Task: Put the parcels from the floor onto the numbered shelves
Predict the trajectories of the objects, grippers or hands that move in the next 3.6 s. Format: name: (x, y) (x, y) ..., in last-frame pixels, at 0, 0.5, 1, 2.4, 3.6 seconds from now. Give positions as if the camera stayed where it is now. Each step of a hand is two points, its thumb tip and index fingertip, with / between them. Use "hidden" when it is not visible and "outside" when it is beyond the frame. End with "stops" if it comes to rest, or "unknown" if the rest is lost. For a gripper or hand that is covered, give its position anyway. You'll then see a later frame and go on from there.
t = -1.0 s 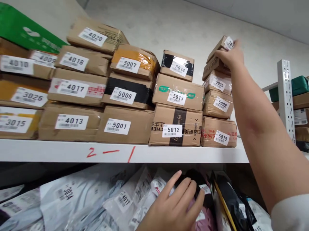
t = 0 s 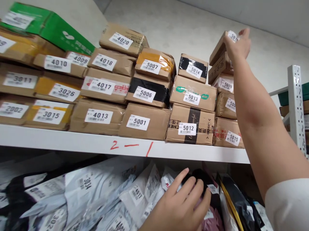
small cardboard box labelled 5018: (225, 44) (195, 49) stops
taped cardboard box labelled 5009: (224, 84) (224, 84) (224, 84) (231, 83) (228, 84)
left hand: (203, 206)/(209, 193) (202, 208)/(209, 202) (199, 208)/(204, 194) (224, 116)/(227, 91) (218, 113)/(222, 91)
right hand: (227, 36)/(237, 34) (184, 50)/(201, 42) unknown

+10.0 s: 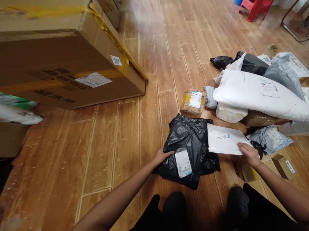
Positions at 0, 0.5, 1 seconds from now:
black plastic mailer bag: (182, 153) (185, 155) (153, 158)
flat white envelope: (228, 140) (227, 140) (224, 146)
left hand: (175, 151)/(172, 148) (176, 150)/(175, 146) (152, 139)/(153, 142)
right hand: (242, 150)/(237, 151) (242, 150)/(235, 148) (243, 146)/(238, 144)

